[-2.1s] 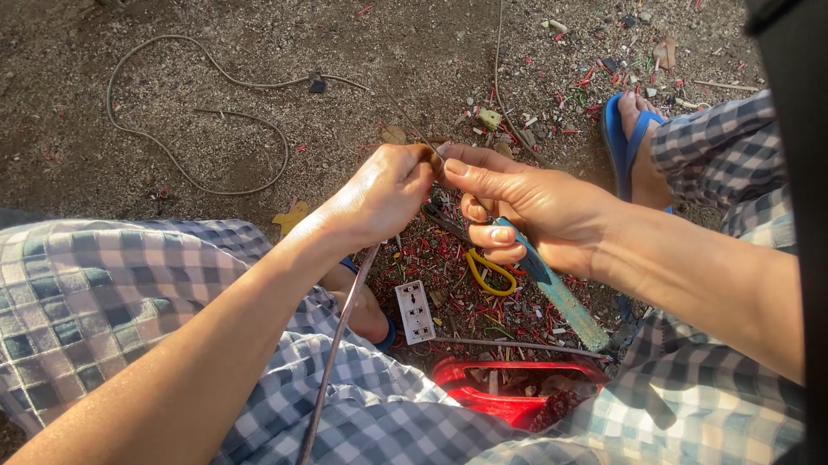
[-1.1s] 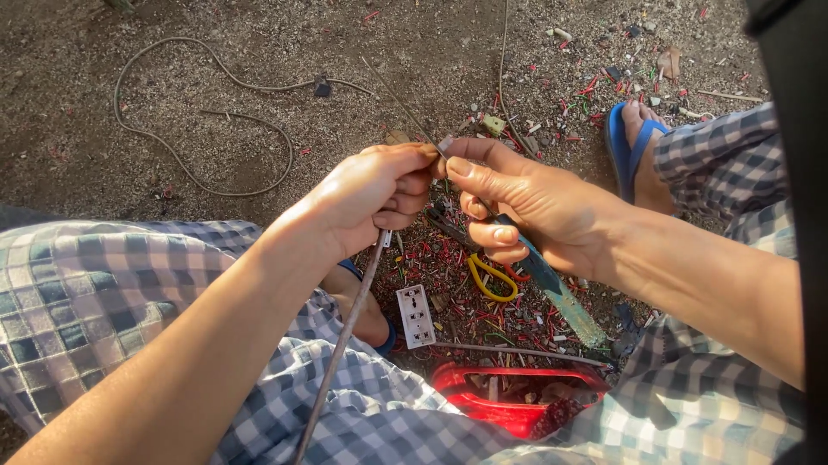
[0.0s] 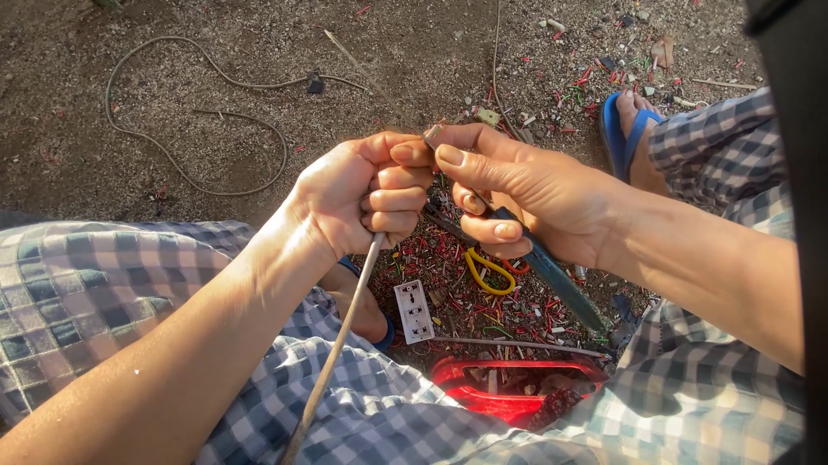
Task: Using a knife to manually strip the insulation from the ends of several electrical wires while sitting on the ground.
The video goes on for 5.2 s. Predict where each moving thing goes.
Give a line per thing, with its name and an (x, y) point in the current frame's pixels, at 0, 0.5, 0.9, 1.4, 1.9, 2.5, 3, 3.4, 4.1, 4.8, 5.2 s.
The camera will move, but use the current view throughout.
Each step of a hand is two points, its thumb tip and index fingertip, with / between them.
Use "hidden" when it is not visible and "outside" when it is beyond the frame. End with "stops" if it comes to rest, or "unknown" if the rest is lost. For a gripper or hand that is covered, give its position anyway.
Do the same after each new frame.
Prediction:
knife with teal handle: (492, 211) (491, 216) (491, 217) (491, 215) (494, 206) (501, 206) (500, 196) (509, 185) (497, 217) (497, 214) (509, 215)
grey electrical cable: (360, 287) (362, 292) (366, 294) (373, 294) (381, 289) (376, 297) (336, 327) (339, 319) (347, 309) (357, 299) (389, 292)
left hand: (411, 145)/(388, 154) (418, 154)/(390, 167) (417, 167)/(389, 176) (421, 172)/(392, 178) (437, 156)/(429, 181) (441, 169)/(448, 185) (443, 175)/(435, 178) (430, 152)/(419, 170) (425, 165)/(422, 164) (429, 167)/(419, 166) (440, 178)/(437, 186)
right hand: (452, 157)/(431, 142) (452, 163)/(439, 157) (450, 168)/(441, 170) (448, 169)/(449, 175) (456, 160)/(449, 158) (460, 154)/(450, 157) (467, 138)/(479, 180) (494, 96)/(456, 151) (457, 165)/(435, 145) (456, 167)/(439, 149) (454, 162)/(459, 181)

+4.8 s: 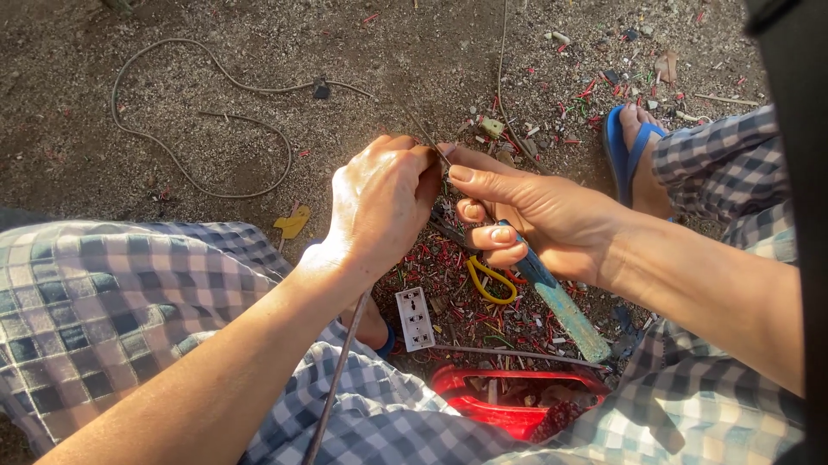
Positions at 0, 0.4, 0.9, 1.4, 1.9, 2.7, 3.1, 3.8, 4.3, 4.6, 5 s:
knife with teal handle: (501, 225) (512, 226) (522, 228) (516, 232) (519, 228) (520, 225) (524, 217) (526, 218) (525, 219) (526, 205) (520, 207)
grey electrical cable: (360, 307) (392, 300) (421, 306) (408, 317) (415, 310) (409, 309) (410, 305) (422, 304) (413, 298) (388, 293) (398, 296)
left hand: (434, 177)/(424, 176) (444, 188)/(441, 196) (467, 208)/(458, 225) (454, 222)/(444, 236) (453, 181)/(458, 217) (456, 210)/(448, 227) (463, 183)/(461, 212) (467, 194)/(472, 232) (464, 189)/(476, 226) (472, 155)/(488, 183) (465, 154)/(466, 185)
right hand: (462, 178)/(444, 160) (459, 173)/(463, 191) (468, 188)/(491, 202) (476, 199)/(488, 205) (478, 183)/(495, 190) (480, 193)/(489, 198) (482, 179)/(496, 185) (483, 183)/(494, 191) (480, 176)/(492, 189) (471, 151)/(479, 172) (473, 150)/(475, 167)

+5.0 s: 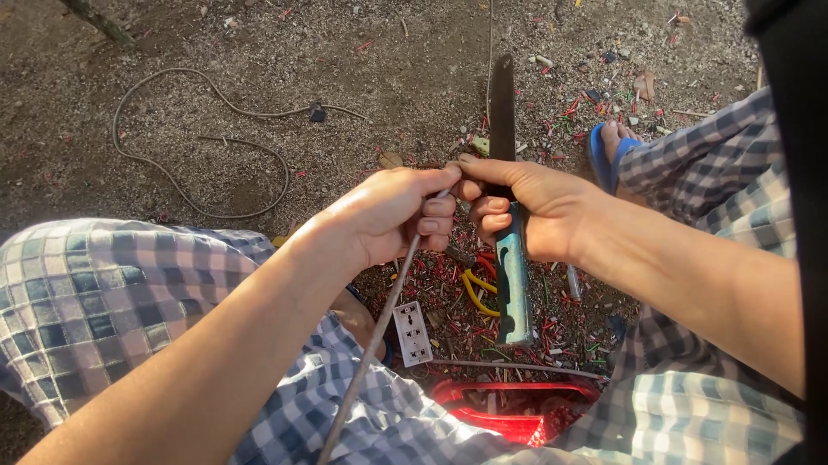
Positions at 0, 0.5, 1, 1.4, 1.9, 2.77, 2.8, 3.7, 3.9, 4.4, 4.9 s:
knife with teal handle: (507, 209) (508, 220) (507, 211) (506, 202) (499, 210) (494, 230) (494, 230) (495, 226) (501, 224) (503, 228) (503, 221)
grey electrical cable: (393, 297) (386, 308) (389, 297) (388, 286) (385, 299) (355, 305) (355, 305) (363, 311) (370, 315) (382, 310) (388, 297)
left hand: (453, 161)/(456, 189) (456, 190)/(453, 210) (450, 167)/(461, 194) (450, 146)/(460, 158) (457, 166)/(462, 193) (430, 189)/(427, 224) (431, 189)/(427, 223) (420, 200)/(417, 221) (429, 211)/(423, 230) (421, 235)/(414, 238) (429, 196)/(423, 203)
right hand: (461, 157)/(464, 173) (466, 179)/(482, 193) (461, 164)/(470, 179) (469, 145)/(471, 160) (464, 160)/(467, 179) (463, 145)/(445, 207) (463, 140)/(443, 206) (445, 167)/(437, 188) (453, 163)/(452, 185) (458, 182)/(469, 202) (458, 166)/(478, 187)

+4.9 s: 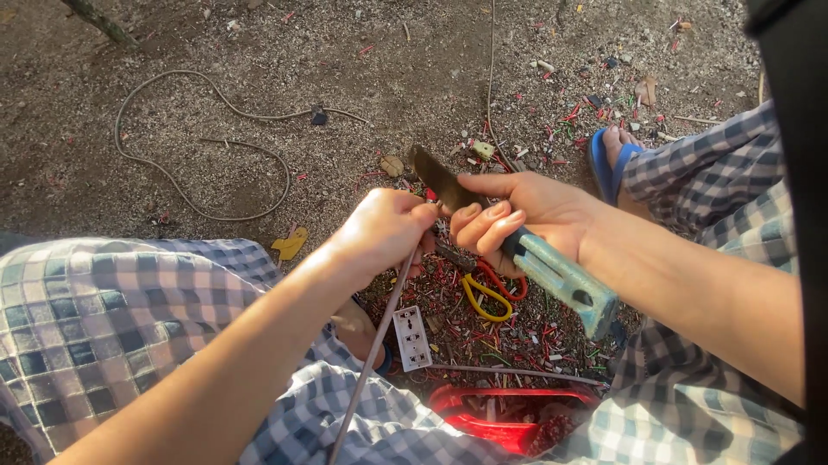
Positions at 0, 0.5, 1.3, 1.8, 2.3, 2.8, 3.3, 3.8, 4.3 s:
knife with teal handle: (507, 236) (535, 193) (520, 232) (509, 233) (503, 242) (496, 235) stops
grey electrical cable: (389, 310) (360, 306) (363, 317) (406, 307) (409, 307) (436, 303) (443, 302) stops
left hand: (432, 209)/(426, 215) (424, 198)/(443, 209) (431, 228)/(440, 238) (453, 181)/(456, 179) (456, 181)/(454, 169) (455, 171)/(452, 147) (449, 167)/(437, 141) (440, 178)/(437, 155) (438, 175)/(438, 155)
right hand: (462, 180)/(482, 202) (495, 107)/(511, 143) (473, 181)/(488, 194) (455, 202)/(469, 208) (447, 201)/(455, 204) (442, 180)/(453, 188) (451, 184)/(466, 184) (453, 195)/(463, 192) (456, 184)/(465, 189)

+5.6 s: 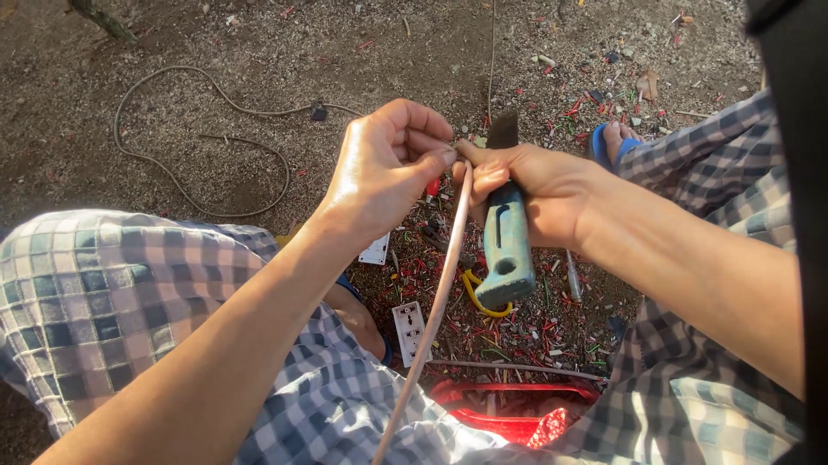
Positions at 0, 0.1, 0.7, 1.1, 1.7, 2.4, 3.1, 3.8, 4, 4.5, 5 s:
knife with teal handle: (505, 198) (505, 198) (518, 197) (529, 222) (555, 261) (522, 258) (514, 254) (510, 223) (511, 226) stops
grey electrical cable: (442, 291) (442, 291) (403, 301) (394, 323) (402, 333) (356, 317) (370, 312) (369, 311) (370, 306) (365, 307) (361, 307)
left hand: (442, 159)/(448, 133) (444, 156)/(448, 131) (442, 152)/(444, 151) (463, 201)/(471, 217) (481, 229)/(478, 239) (439, 193)/(444, 216) (434, 177)/(451, 205) (433, 164)/(452, 184) (436, 167)/(453, 192) (437, 150)/(448, 169) (432, 154)/(455, 171)
right hand: (465, 148)/(465, 150) (465, 145)/(468, 149) (469, 156)/(473, 152) (482, 203)/(489, 194) (490, 216)/(496, 218) (455, 207)/(458, 204) (491, 143)/(457, 229) (464, 137)/(453, 178) (460, 146)/(451, 186) (466, 178)/(441, 146) (469, 174)/(447, 138)

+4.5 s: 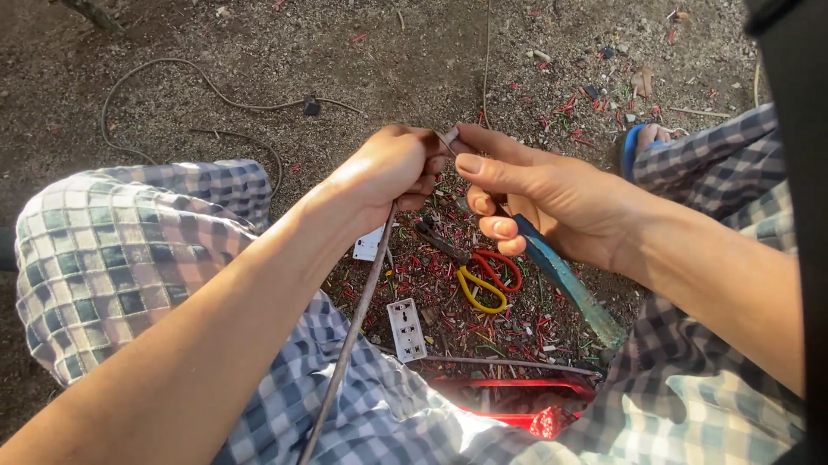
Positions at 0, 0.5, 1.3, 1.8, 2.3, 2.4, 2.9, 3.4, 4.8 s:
knife with teal handle: (515, 220) (517, 214) (511, 214) (536, 231) (530, 230) (526, 226) (535, 223) (535, 223) (528, 252)
grey electrical cable: (365, 294) (361, 294) (359, 296) (369, 304) (373, 312) (375, 316) (367, 328) stops
left hand: (439, 138)/(449, 158) (434, 141)/(456, 159) (439, 152)/(452, 175) (455, 180)/(464, 204) (468, 181)/(476, 205) (471, 181)/(475, 206) (484, 173)/(483, 203) (486, 174)/(487, 208) (469, 211)/(473, 229)
right hand: (469, 164)/(443, 134) (472, 160)/(448, 126) (474, 160)/(458, 153) (483, 175)/(485, 194) (495, 180)/(508, 188) (497, 178)/(507, 185) (507, 188)/(507, 180) (511, 189)/(508, 179) (492, 217)/(498, 223)

